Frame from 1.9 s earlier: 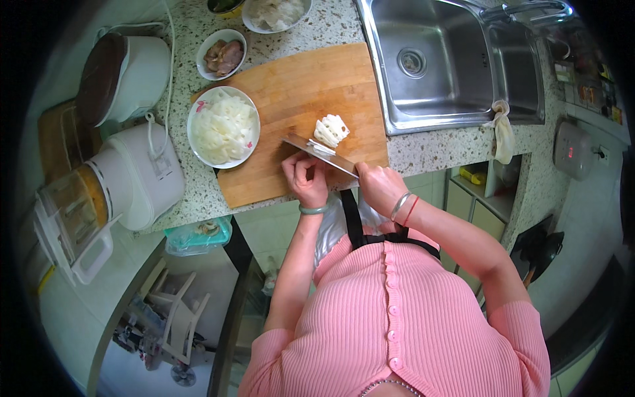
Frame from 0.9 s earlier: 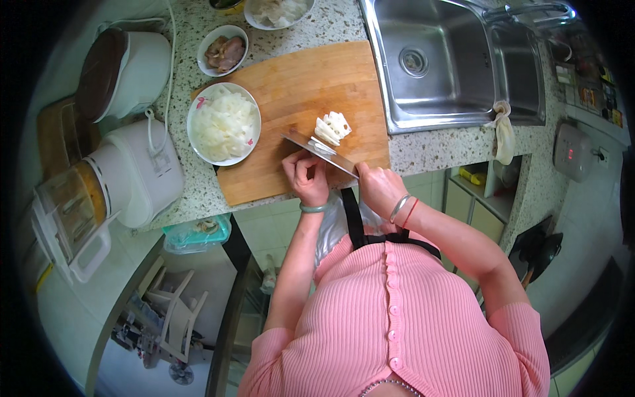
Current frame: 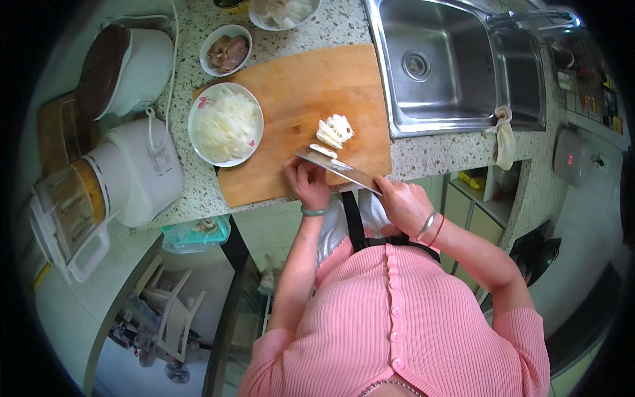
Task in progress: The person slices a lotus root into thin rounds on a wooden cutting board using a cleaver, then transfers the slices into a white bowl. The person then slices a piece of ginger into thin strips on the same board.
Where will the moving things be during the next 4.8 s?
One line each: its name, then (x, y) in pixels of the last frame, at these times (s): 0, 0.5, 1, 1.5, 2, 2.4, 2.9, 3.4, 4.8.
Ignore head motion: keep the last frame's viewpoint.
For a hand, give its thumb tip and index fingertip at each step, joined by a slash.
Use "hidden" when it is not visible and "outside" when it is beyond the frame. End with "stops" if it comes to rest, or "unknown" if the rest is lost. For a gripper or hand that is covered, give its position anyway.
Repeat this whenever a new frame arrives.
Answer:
steel cleaver: (339, 169) (335, 167) (330, 159) (344, 169) (341, 169) (330, 158) (344, 166) (346, 169) (336, 155)
left hand: (319, 164)/(314, 166) (321, 163)/(316, 165) (321, 160)/(315, 160) (320, 161)/(316, 163) (319, 163)/(315, 165) (323, 161)/(317, 162) (318, 160)/(315, 161) (319, 161)/(315, 165) (307, 162)/(302, 159)
right hand: (382, 203)/(385, 189) (379, 198)/(379, 188) (368, 175)/(370, 174) (383, 193)/(383, 185) (387, 215)/(388, 191) (370, 176)/(370, 173) (385, 190)/(384, 183) (385, 196)/(384, 187) (376, 179)/(373, 166)

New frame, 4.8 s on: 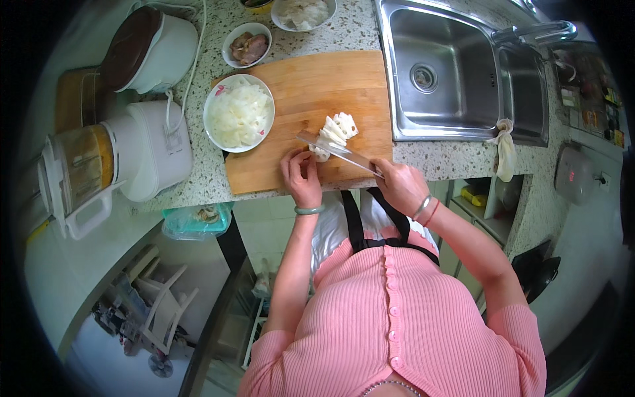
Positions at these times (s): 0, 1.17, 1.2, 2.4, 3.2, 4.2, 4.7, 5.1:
steel cleaver: (340, 152) (376, 141) (374, 142) (341, 115) (363, 144) (354, 151) stops
lotus root chunk: (319, 153) hidden hidden (319, 151) (320, 144) (327, 141) stops
large bunch of lotus root slices: (338, 129) (339, 126) (338, 126) (233, 111) hidden hidden hidden hidden
left hand: (312, 157)/(307, 153) (341, 144)/(329, 111) (341, 143)/(328, 111) (240, 115)/(218, 97) (316, 155)/(319, 137) (323, 140)/(315, 136) (330, 151)/(322, 149) (331, 150)/(325, 147)
right hand: (377, 177)/(375, 165) (393, 169)/(404, 184) (391, 168)/(401, 184) (366, 150)/(369, 159) (392, 173)/(395, 174) (385, 181)/(384, 177) (382, 180)/(379, 171) (381, 180)/(381, 171)

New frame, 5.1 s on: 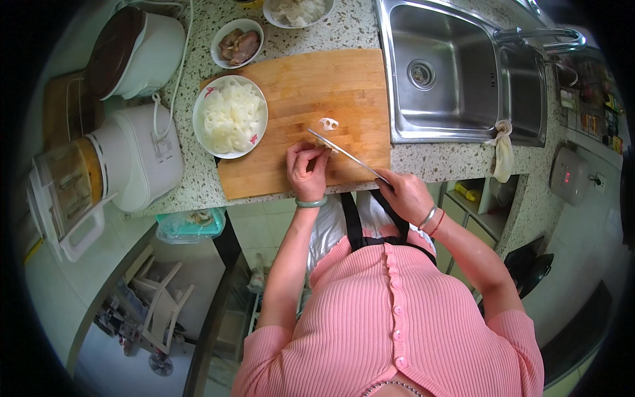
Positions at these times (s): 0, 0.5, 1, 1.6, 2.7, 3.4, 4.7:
right hand: (379, 184)/(378, 174) (384, 192)/(385, 188) (382, 188)/(385, 187) (374, 179)/(378, 178) (368, 177)/(371, 173) (380, 191)/(389, 193) (379, 192)/(385, 194)

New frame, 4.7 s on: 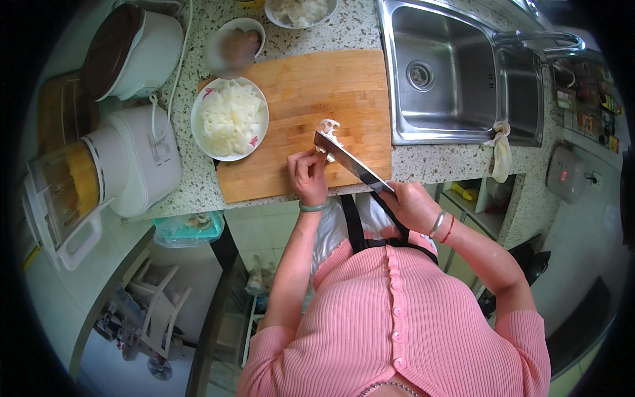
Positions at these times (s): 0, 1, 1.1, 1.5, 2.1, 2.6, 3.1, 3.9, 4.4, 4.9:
steel cleaver: (351, 162) (338, 155) (339, 154) (337, 153) (342, 148) (362, 147) (382, 145) (268, 137) (283, 121) (277, 128)
lotus root chunk: (325, 155) (323, 154) (324, 155) (324, 155) (313, 157) (312, 159) hidden hidden (297, 158) (297, 158)
small bunch of lotus root slices: (328, 130) (328, 130) (328, 130) (328, 130) (328, 130) (335, 141) (335, 134) (223, 129) hidden hidden
left hand: (321, 155)/(317, 158) (319, 152)/(314, 155) (319, 152)/(316, 155) (320, 153)/(318, 154) (303, 156)/(296, 151) (314, 158)/(305, 138) (336, 146)/(319, 123) (231, 136)/(218, 119) (206, 126)/(201, 113) (244, 135)/(228, 115)
right hand: (382, 194)/(387, 196) (368, 186)/(377, 190) (369, 186)/(378, 190) (371, 184)/(379, 189) (369, 178)/(375, 180) (383, 181)/(387, 180) (391, 176)/(402, 187) (300, 171)/(315, 180) (315, 158)/(324, 167) (311, 167)/(314, 166)

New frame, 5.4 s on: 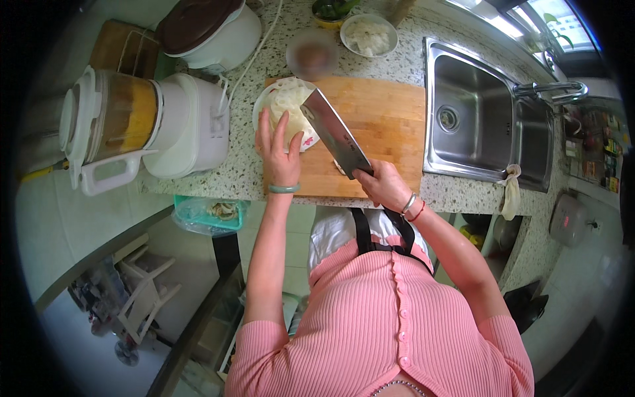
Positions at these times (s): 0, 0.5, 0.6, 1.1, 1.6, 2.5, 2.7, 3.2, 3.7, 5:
steel cleaver: (336, 134) (377, 126) (386, 125) (384, 127) (378, 124) (379, 124) stops
lotus root chunk: (339, 167) (339, 167) (339, 167) (339, 167) (342, 164) (250, 201) (229, 216) hidden hidden hidden
left hand: (301, 133)/(291, 113) (302, 142)/(281, 108) (298, 140)/(277, 106) (279, 85)/(279, 78) (350, 168)/(339, 155) (248, 206)/(248, 200) (225, 221)/(226, 218) (289, 86)/(288, 83) (315, 18)/(310, 17) (366, 164)/(364, 161)
right hand: (354, 172)/(357, 178) (394, 167)/(396, 152) (406, 166)/(411, 144) (401, 166)/(409, 141) (394, 168)/(403, 139) (275, 202)/(274, 195) (257, 207)/(256, 203) (311, 127)/(307, 132) (378, 126)/(370, 130) (408, 171)/(415, 143)

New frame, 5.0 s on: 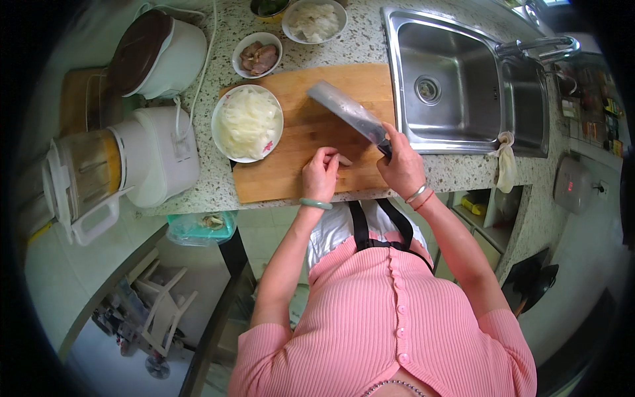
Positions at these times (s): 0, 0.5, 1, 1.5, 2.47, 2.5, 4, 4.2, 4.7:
steel cleaver: (347, 112) (369, 156) (361, 164) (361, 181) (351, 169) (352, 170) (350, 171) (361, 172) (361, 180)
left hand: (338, 156)/(336, 153) (344, 165)/(341, 159) (342, 168)/(339, 164) (335, 168)/(333, 167) stops
right hand: (383, 158)/(385, 126) (393, 188)/(390, 183) (387, 193)/(384, 184) (394, 208)/(393, 196) (386, 193)/(384, 185) (387, 194)/(385, 185) (386, 193)/(386, 186) (392, 198)/(393, 191) (394, 206)/(394, 196)

